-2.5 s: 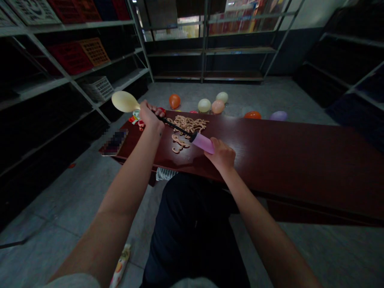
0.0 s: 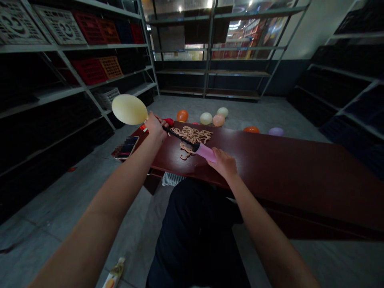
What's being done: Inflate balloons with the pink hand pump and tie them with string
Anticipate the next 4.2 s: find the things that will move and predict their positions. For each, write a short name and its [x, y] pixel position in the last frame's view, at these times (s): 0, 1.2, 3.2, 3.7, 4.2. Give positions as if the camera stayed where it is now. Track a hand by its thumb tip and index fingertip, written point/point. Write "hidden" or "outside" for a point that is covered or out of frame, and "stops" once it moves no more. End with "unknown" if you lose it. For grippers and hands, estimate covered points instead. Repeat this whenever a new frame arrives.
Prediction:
pale yellow balloon: [130, 110] [133, 114] [146, 117] [166, 117] hidden
left hand: [153, 111]/[156, 118] [155, 113]/[158, 122] [164, 114]/[169, 122] [185, 123]/[188, 130] unknown

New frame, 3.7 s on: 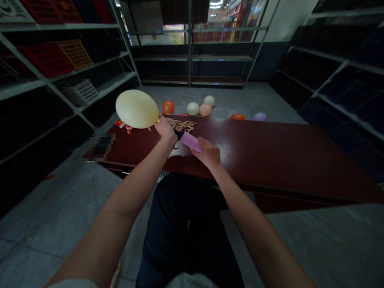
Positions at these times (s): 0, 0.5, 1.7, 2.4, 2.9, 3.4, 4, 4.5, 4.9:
pale yellow balloon: [137, 109] hidden [115, 118] [109, 94] [132, 116] [133, 109] [135, 100] [127, 119] [89, 115]
pink hand pump: [188, 140] [182, 144] [183, 144] [191, 138] [186, 141] [182, 144] [194, 136] [185, 141] [182, 144]

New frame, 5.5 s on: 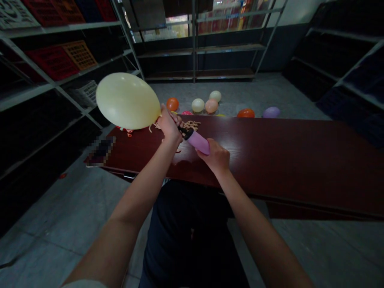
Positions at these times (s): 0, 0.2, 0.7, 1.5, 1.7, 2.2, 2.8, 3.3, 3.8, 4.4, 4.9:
pale yellow balloon: [128, 101] [135, 111] [102, 131] [111, 100] [129, 111] [101, 132] [81, 113] [146, 88] [93, 115] [81, 94] [132, 114]
pink hand pump: [196, 140] [194, 140] [184, 151] [193, 142] [195, 141] [184, 151] [192, 142] [201, 136] [184, 146] [189, 140] [190, 142]
left hand: [162, 105]/[168, 116] [167, 111]/[171, 122] [137, 126]/[138, 133] [147, 103]/[155, 116] [163, 108]/[170, 123] [141, 127]/[141, 136] [121, 104]/[129, 114] [180, 95]/[183, 111] [141, 117]/[138, 123] [126, 88]/[136, 104] [163, 114]/[166, 124]
right hand: [199, 148]/[206, 142] [198, 149]/[205, 144] [193, 156]/[199, 149] [197, 151]/[203, 143] [197, 150]/[204, 143] [192, 158]/[196, 149] [197, 150]/[203, 143] [200, 145]/[208, 139] [192, 154]/[197, 145] [195, 150]/[201, 142] [194, 150]/[200, 143]

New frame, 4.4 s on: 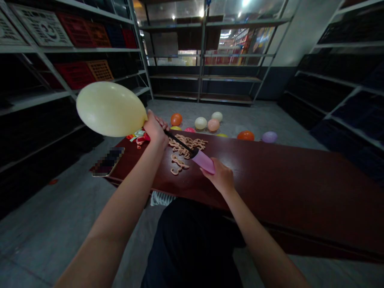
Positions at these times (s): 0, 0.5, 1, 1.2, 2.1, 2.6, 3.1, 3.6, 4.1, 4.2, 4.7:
pale yellow balloon: [112, 109] [150, 128] [111, 137] [92, 130] [151, 123] [103, 128] [97, 104] [155, 112] [112, 137] [95, 132] [89, 123]
pink hand pump: [199, 158] [199, 160] [190, 166] [190, 167] [201, 158] [192, 164] [200, 158] [204, 156] [191, 165] [190, 165] [197, 160]
left hand: [150, 106]/[156, 121] [177, 131]/[179, 140] [146, 137]/[146, 144] [136, 131]/[135, 137] [177, 128]/[180, 139] [144, 132]/[144, 140] [141, 111]/[148, 122] [183, 124]/[186, 135] [150, 137]/[149, 143] [140, 135]/[138, 141] [136, 119]/[143, 130]
right hand: [203, 168]/[209, 160] [202, 168]/[208, 161] [198, 174]/[202, 163] [197, 174]/[201, 164] [202, 166]/[209, 160] [198, 172]/[203, 163] [204, 166]/[210, 159] [206, 163]/[213, 158] [199, 172]/[203, 163] [198, 172]/[202, 163] [202, 167]/[207, 160]

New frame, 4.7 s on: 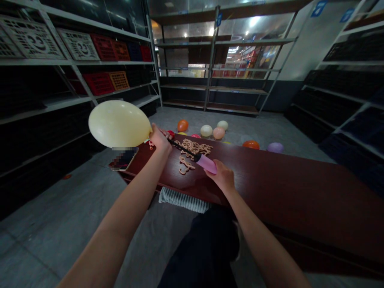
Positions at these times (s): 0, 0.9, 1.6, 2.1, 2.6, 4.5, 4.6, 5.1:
pale yellow balloon: [120, 124] [150, 137] [134, 112] [169, 121] hidden [126, 114] [129, 114] [166, 124]
left hand: [155, 123]/[159, 132] [177, 140]/[177, 146] [161, 121]/[163, 126] [190, 133]/[193, 140] unknown

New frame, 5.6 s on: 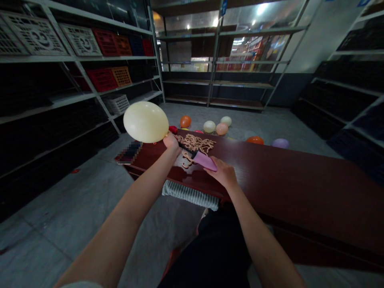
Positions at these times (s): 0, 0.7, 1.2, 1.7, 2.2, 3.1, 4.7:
pale yellow balloon: [160, 109] [147, 96] [161, 126] [117, 118] [157, 91] hidden [127, 110]
pink hand pump: [201, 159] [209, 152] [204, 155] [201, 157] [208, 150] [200, 155] [199, 155]
right hand: [206, 167]/[209, 157] [212, 161]/[217, 154] [207, 163]/[213, 155] [205, 165]/[209, 155] [209, 159]/[215, 155] [205, 164]/[211, 156] [203, 165]/[209, 157]

